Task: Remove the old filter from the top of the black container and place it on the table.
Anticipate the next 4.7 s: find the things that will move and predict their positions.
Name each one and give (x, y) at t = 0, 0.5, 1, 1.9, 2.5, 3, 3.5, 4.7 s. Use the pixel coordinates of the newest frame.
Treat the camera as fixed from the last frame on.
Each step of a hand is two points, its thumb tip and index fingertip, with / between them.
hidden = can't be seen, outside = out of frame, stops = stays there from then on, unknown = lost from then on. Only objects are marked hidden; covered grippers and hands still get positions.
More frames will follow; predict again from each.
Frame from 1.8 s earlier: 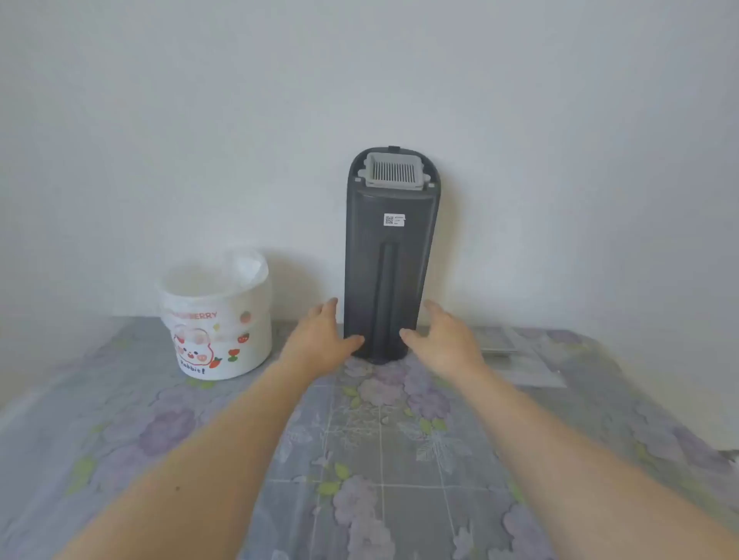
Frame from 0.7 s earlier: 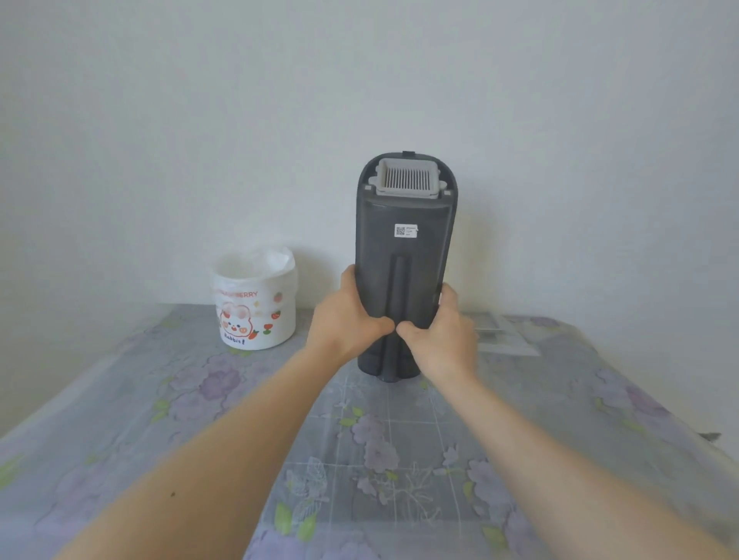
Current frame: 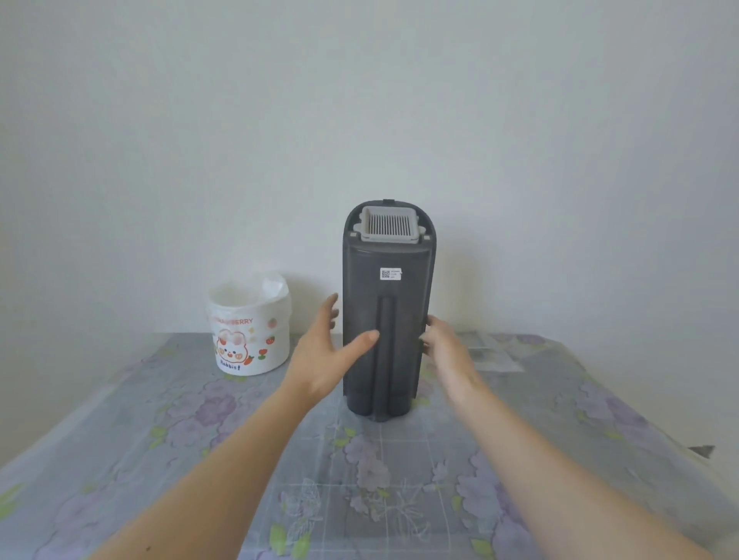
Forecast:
tall black container: (386, 309) (386, 312) (393, 320) stops
gray square pleated filter: (389, 224) (393, 226) (402, 227) (407, 226) (407, 226) (407, 226) (416, 221) (408, 223)
left hand: (377, 333)/(336, 288) (369, 316)/(348, 276) (344, 280)/(364, 298) (342, 232)/(360, 253) (355, 212)/(365, 224) (406, 210)/(410, 220) (417, 206)/(424, 210) (426, 221)/(429, 215)
right hand: (417, 336)/(411, 327) (442, 279)/(410, 300) (443, 280)/(426, 290) (447, 238)/(441, 262) (436, 243)/(434, 271) (439, 239)/(442, 264) stops

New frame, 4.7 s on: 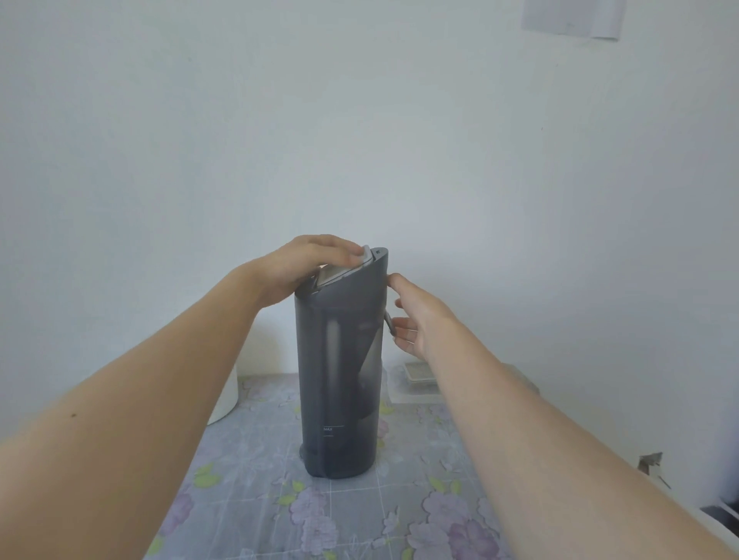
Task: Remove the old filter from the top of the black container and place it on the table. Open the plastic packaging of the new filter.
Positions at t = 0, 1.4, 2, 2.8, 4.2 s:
tall black container: (341, 366) (341, 364) (341, 364) (335, 361) (335, 337)
gray square pleated filter: (343, 267) (240, 371) (234, 445) stops
left hand: (361, 264)/(367, 256) (246, 380)/(256, 354) (260, 431)/(254, 390) (311, 251)/(326, 275) (308, 258)/(289, 243)
right hand: (379, 279)/(384, 302) (396, 270)/(374, 312) (392, 288)/(375, 322) (349, 275)/(366, 279) (391, 269)/(381, 285)

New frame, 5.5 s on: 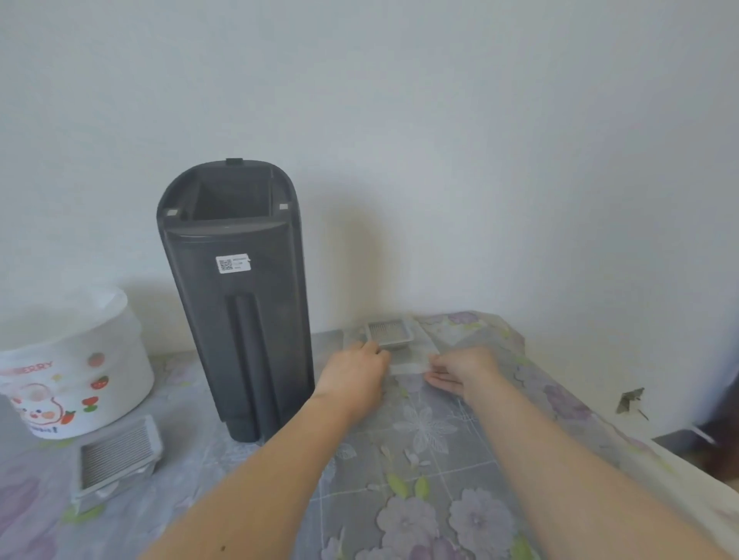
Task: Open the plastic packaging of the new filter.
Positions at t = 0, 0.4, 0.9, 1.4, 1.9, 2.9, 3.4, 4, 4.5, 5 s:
gray square pleated filter: (389, 334) (401, 340) (420, 340) (426, 411) (389, 407) (387, 411) (381, 415) (385, 417) (390, 417) (378, 417)
clear plastic bag: (395, 349) (418, 352) (448, 374) (464, 420) (422, 419) (396, 412) (395, 419) (392, 413) (390, 410) (388, 408)
left hand: (371, 367)/(377, 357) (387, 364)/(379, 366) (423, 347)/(402, 341) (431, 334)/(420, 333) (387, 324)/(406, 309) (378, 334)/(406, 321) (362, 338)/(387, 332) (358, 345)/(384, 338) (364, 346)/(389, 336) (347, 348)/(373, 341)
right hand: (430, 365)/(434, 365) (455, 361)/(460, 352) (468, 327)/(463, 320) (441, 297)/(442, 274) (430, 299)/(443, 296) (430, 316)/(428, 318) (443, 320)/(443, 334) (442, 331)/(430, 337) (432, 337)/(431, 331) (463, 332)/(449, 337)

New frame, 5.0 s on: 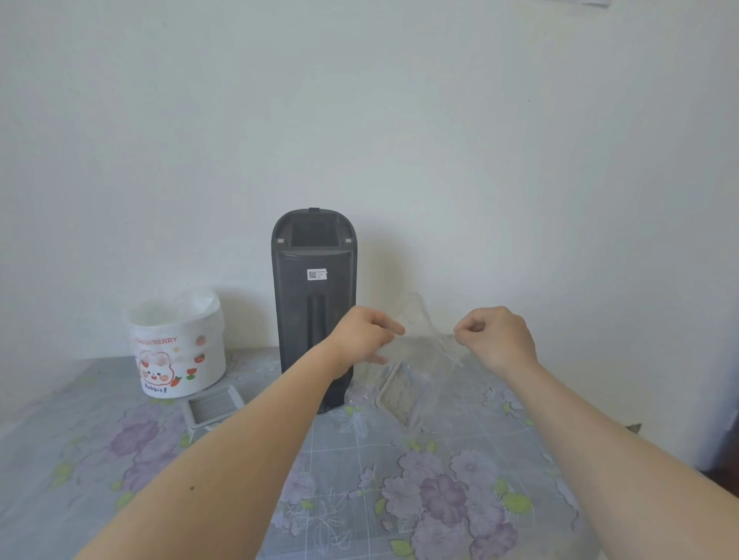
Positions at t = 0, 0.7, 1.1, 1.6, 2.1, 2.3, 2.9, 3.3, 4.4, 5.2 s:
gray square pleated filter: (401, 393) (406, 392) (401, 393) (397, 394) (397, 395) (436, 388) (421, 353) (428, 346) (458, 342) (524, 325)
clear plastic bag: (413, 366) (418, 370) (413, 368) (411, 373) (413, 369) (450, 370) (446, 352) (447, 344) (447, 348) (429, 372)
left hand: (384, 336)/(401, 334) (390, 333)/(407, 332) (389, 334)/(406, 333) (387, 329)/(402, 332) (395, 321)/(390, 317) (395, 325)/(382, 315) (401, 335)/(407, 344) (407, 322)/(407, 325) (400, 348)/(398, 342) (379, 371)/(368, 346)
right hand: (464, 331)/(454, 334) (453, 327)/(452, 332) (457, 323)/(463, 329) (449, 322)/(444, 332) (435, 318)/(438, 330) (446, 301)/(447, 317) (495, 315)/(482, 323) (453, 337)/(465, 347) (481, 344)/(494, 349) (547, 330)/(541, 335)

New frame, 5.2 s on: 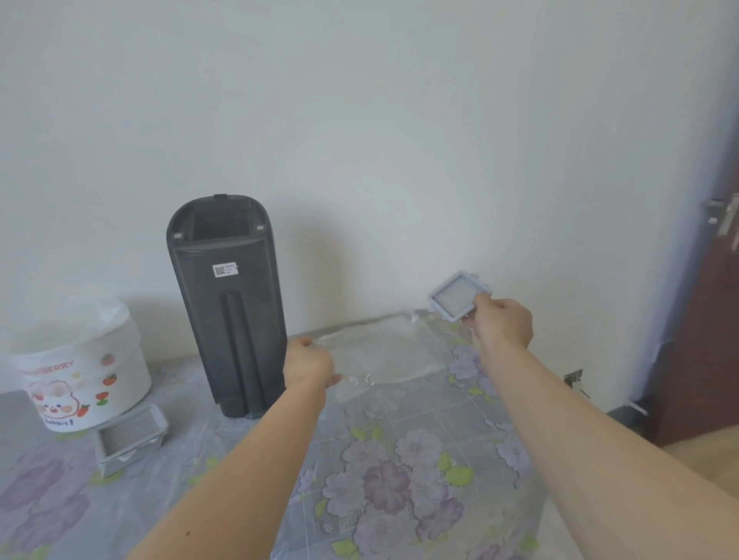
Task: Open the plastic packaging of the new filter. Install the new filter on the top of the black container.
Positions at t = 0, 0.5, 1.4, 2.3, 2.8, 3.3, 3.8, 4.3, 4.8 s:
gray square pleated filter: (458, 296) (419, 333) (309, 286) (210, 198) (214, 206) (218, 210) (221, 212) (226, 219) (225, 220)
clear plastic bag: (379, 353) (373, 374) stops
left hand: (318, 363)/(306, 338) (370, 323)/(362, 310) (279, 288)/(284, 293) (178, 203)/(169, 201) (176, 196)/(166, 189) (182, 198)/(181, 194) (187, 202)/(184, 194) (192, 202)/(192, 185) (194, 213)/(193, 194)
right hand: (480, 298)/(475, 304) (426, 307)/(425, 307) (338, 287)/(348, 280) (238, 202)/(242, 193) (241, 200)/(240, 201) (244, 200)/(246, 205) (248, 203)/(250, 208) (240, 200)/(239, 187) (235, 216)/(230, 193)

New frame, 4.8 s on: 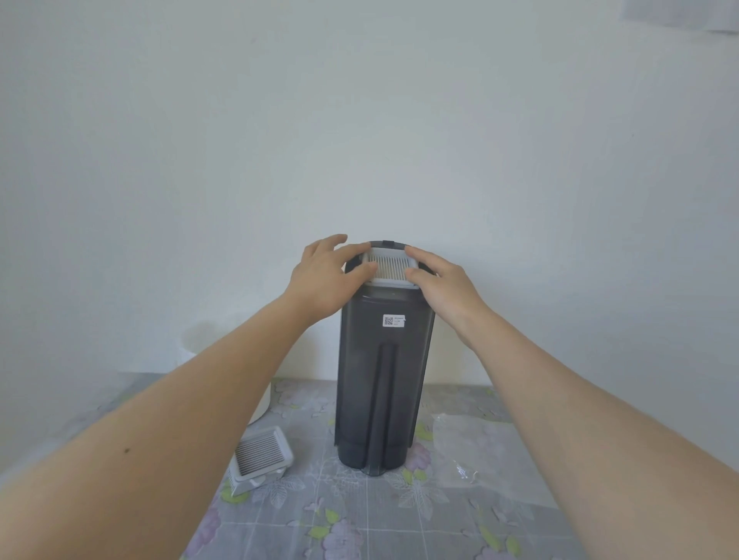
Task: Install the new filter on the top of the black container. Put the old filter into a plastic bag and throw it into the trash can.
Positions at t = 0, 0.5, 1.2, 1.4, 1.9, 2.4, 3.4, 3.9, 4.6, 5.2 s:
tall black container: (383, 358) (383, 358) (385, 356) (383, 355) (377, 322) stops
gray square pleated filter: (261, 455) (261, 455) (261, 455) (261, 455) (261, 455) (261, 455) (339, 437) (569, 426) (594, 455) (568, 460)
gray square pleated filter: (390, 267) (390, 266) (391, 267) (389, 267) (380, 248) (380, 254) stops
clear plastic bag: (485, 456) (485, 456) (485, 456) (485, 456) (485, 456) (485, 456) (485, 456) (485, 456) (475, 446) (465, 422)
left hand: (372, 257)/(368, 237) (376, 262)/(370, 239) (361, 410)/(348, 336) (373, 398)/(352, 327) (371, 360)/(350, 302) (360, 365)/(337, 317) (317, 379)/(332, 374) (502, 445)/(506, 444) (556, 475)/(528, 465) (514, 442)/(500, 443)
right hand: (406, 267)/(401, 242) (407, 270)/(403, 244) (401, 405)/(407, 352) (389, 392)/(406, 347) (380, 354)/(396, 320) (384, 365)/(402, 336) (370, 427)/(370, 439) (571, 440)/(561, 443) (590, 458)/(588, 467) (562, 460)/(589, 476)

